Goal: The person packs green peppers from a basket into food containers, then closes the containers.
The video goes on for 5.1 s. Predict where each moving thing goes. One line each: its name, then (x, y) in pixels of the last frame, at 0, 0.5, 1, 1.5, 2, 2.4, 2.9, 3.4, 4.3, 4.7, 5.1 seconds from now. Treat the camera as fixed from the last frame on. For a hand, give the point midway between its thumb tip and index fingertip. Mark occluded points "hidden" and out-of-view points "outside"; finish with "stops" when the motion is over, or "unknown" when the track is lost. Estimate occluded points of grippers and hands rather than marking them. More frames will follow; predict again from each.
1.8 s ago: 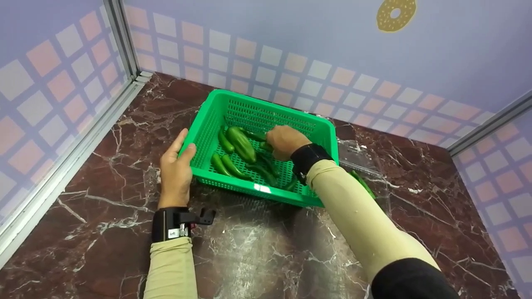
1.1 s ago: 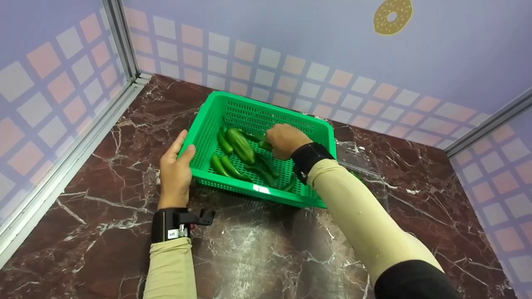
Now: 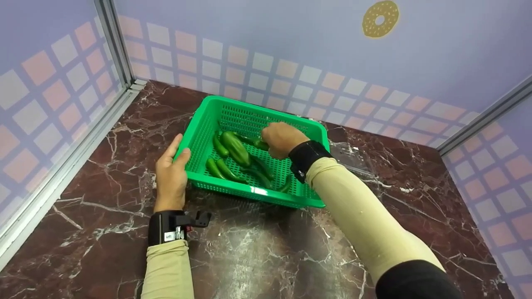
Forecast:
short green pepper: (261, 145) (263, 144) (267, 143) (273, 141) (280, 138) (286, 138) (298, 137) (310, 136) (326, 139) (332, 142) (340, 148)
right hand: (271, 143) (274, 140) (277, 140) (282, 138) (289, 135) (295, 136) (308, 136) (319, 137) (336, 141) (342, 144) (348, 151)

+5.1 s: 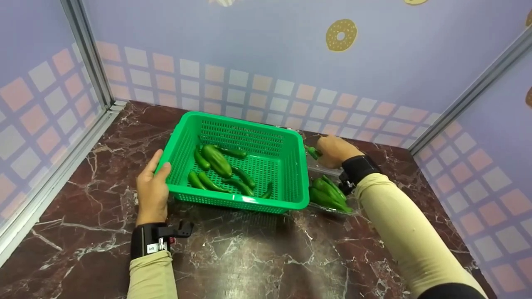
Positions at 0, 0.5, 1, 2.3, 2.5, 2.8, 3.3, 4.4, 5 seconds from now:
short green pepper: (314, 153) (316, 164) (314, 181) (311, 185) (312, 184) (311, 183) hidden hidden hidden
right hand: (322, 155) (323, 164) (320, 180) (306, 187) (309, 187) (309, 188) (306, 189) (287, 142) (241, 156)

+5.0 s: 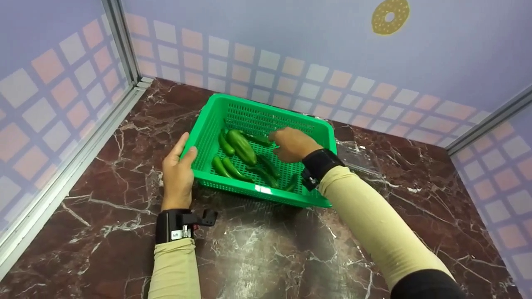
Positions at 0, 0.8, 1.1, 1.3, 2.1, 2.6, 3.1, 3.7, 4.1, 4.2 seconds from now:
bunch of thin dark green peppers: (266, 169) (267, 168) (268, 167) (274, 161) (284, 156) (299, 152) (319, 153) (342, 155) (352, 160) (353, 160)
right hand: (267, 144) (269, 174) (267, 169) (267, 163) (277, 154) (291, 150) (309, 151) (335, 159) (345, 157) (346, 158)

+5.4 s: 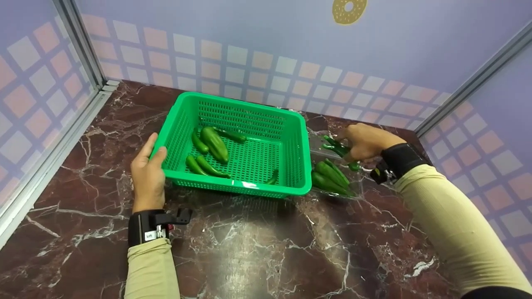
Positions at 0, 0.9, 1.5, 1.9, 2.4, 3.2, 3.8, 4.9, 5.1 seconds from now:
bunch of thin dark green peppers: (342, 150) (349, 154) (349, 156) (348, 157) (348, 158) (345, 160) (344, 161) stops
right hand: (335, 149) (343, 152) (342, 153) (343, 155) (344, 157) (341, 157) (338, 156) (334, 160) (335, 161)

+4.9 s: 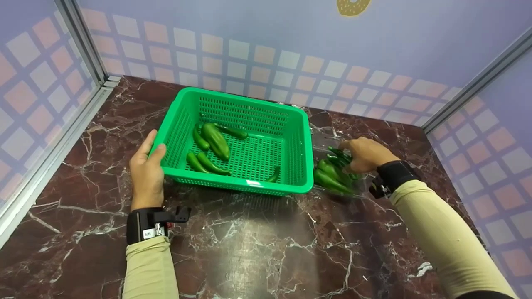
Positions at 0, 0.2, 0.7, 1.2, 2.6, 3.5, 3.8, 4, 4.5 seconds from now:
right hand: (337, 157) (338, 158) (341, 162) (341, 165) (337, 163) (328, 150) (308, 130) (287, 122) (273, 121)

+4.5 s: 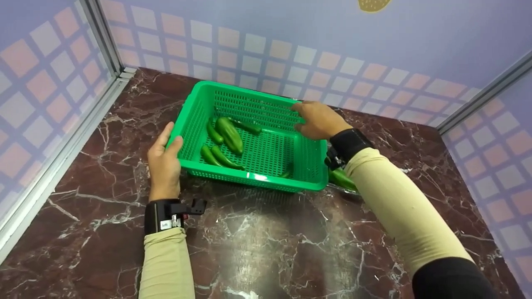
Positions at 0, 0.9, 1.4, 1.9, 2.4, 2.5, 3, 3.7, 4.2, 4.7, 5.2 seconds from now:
small green pepper: hidden hidden (264, 162) (262, 160) (263, 161) (263, 161) (264, 161) (263, 161) (267, 155) (274, 148) (281, 144)
right hand: (288, 117) (279, 171) (273, 163) (271, 157) (270, 158) (271, 158) (270, 157) (269, 158) (277, 154) (284, 149) (291, 145)

